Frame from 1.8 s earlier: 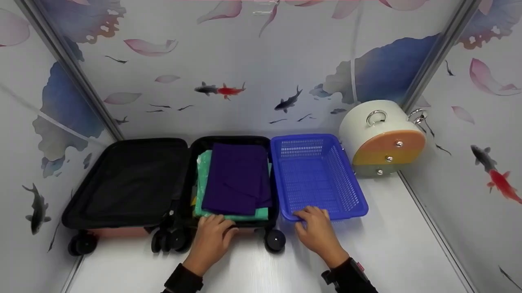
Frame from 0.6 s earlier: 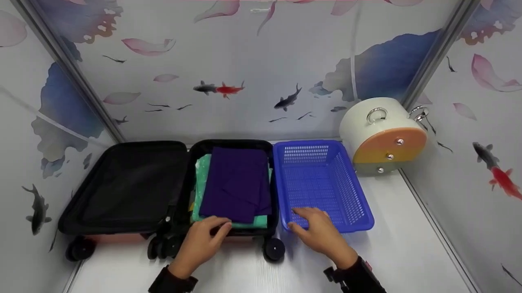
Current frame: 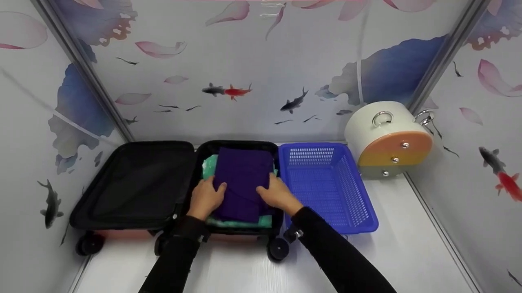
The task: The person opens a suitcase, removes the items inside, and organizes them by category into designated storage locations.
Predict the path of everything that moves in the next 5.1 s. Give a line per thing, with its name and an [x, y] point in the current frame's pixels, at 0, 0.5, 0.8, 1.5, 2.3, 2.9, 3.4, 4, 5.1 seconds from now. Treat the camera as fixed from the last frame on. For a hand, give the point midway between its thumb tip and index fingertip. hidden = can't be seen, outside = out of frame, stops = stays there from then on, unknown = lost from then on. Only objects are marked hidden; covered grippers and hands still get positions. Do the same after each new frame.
folded purple garment: [243, 184] [245, 184] [244, 184] [244, 183] [243, 183] [246, 179] [251, 175] [293, 166] [317, 188]
left hand: [223, 180] [224, 185] [225, 182] [227, 182] [227, 186] [228, 179] [235, 172] [283, 172] [251, 170]
right hand: [270, 179] [268, 181] [269, 181] [262, 182] [260, 187] [263, 181] [269, 177] [312, 167] [294, 174]

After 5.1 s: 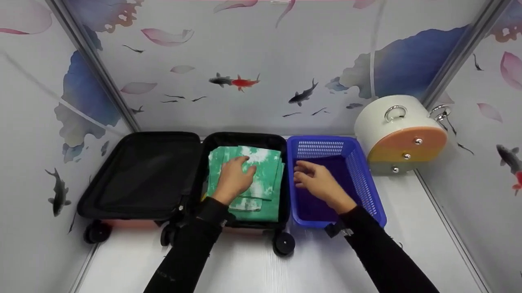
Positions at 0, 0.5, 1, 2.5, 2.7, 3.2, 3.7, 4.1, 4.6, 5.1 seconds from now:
green and white tie-dye garment: [250, 185] [244, 183] [245, 183] [245, 180] [249, 178] [275, 163] [314, 163] [327, 167] [330, 175] [329, 184]
left hand: [257, 164] [224, 176] [222, 174] [223, 162] [228, 158] [253, 153] [287, 155] [304, 162] [317, 180] [284, 175]
right hand: [301, 168] [274, 179] [277, 177] [273, 178] [272, 175] [300, 161] [335, 157] [352, 161] [353, 171] [340, 184]

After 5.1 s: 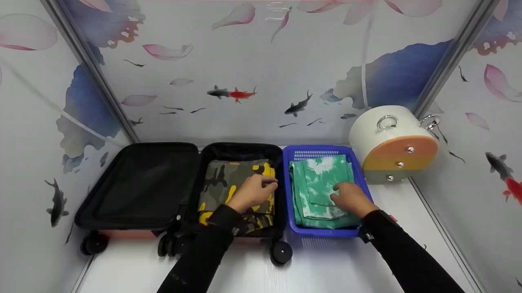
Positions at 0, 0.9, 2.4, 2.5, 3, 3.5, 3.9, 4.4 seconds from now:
grey and yellow camouflage garment: [235, 193] [236, 194] [240, 191] [243, 187] [278, 168] [309, 171] [318, 177] [324, 186]
left hand: [280, 183] [220, 184] [228, 182] [232, 177] [266, 169] [292, 170] [302, 175] [304, 183]
right hand: [336, 192] [274, 186] [270, 189] [274, 186] [313, 164] [344, 166] [354, 172] [356, 181]

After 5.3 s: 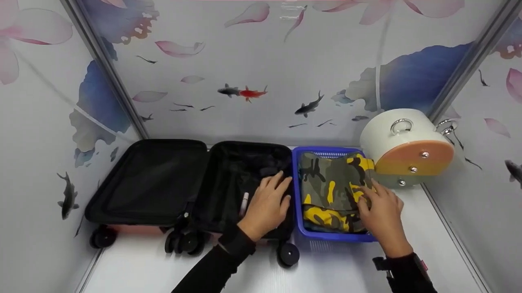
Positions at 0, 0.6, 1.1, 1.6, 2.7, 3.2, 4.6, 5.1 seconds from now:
blue plastic basket: [339, 195] [341, 194] [341, 194] [337, 181] [333, 163] stops
round white cosmetic organizer: [407, 148] [407, 148] [407, 148] [407, 148] [407, 148] [407, 148] [406, 152] [411, 160]
left hand: [294, 188] [269, 235] [263, 239] stops
right hand: [360, 194] [328, 237] [328, 237] [326, 221] [324, 196] [346, 170] [405, 131] [409, 141]

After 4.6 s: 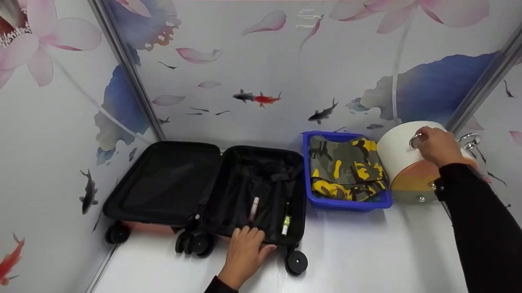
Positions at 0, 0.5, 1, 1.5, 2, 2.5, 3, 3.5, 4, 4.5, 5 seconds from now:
round white cosmetic organizer: [423, 163] [428, 171] [436, 185] [446, 206] [442, 228] [435, 239] [429, 245] [415, 245] [405, 244] stops
orange organizer drawer: [426, 172] [426, 172] [426, 172] [426, 172] [426, 172] [426, 172] [426, 172] [426, 172] [426, 172] [426, 172] [370, 231]
left hand: [272, 244] [272, 244] [273, 244] [273, 243] [273, 244] [273, 244] [273, 244] [273, 243] [272, 245] [287, 233] [371, 228]
right hand: [422, 141] [425, 151] [430, 164] [434, 178] [431, 187] [425, 191] [413, 189] [400, 189] [385, 187] [380, 197] [382, 199]

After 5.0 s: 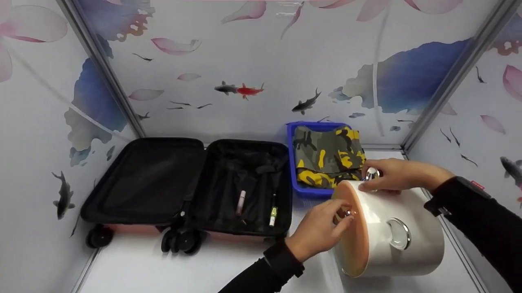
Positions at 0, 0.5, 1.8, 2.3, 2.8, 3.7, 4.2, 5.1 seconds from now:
orange organizer drawer: [353, 216] [351, 219] [336, 221] stops
small yellow bottle with white cap: [273, 216] [273, 216] [273, 216] [272, 218] [268, 205] [339, 215] [336, 212] [328, 215]
left hand: [355, 214] [338, 211] [291, 199] [279, 212] [282, 198] [343, 209] [335, 210] [304, 196]

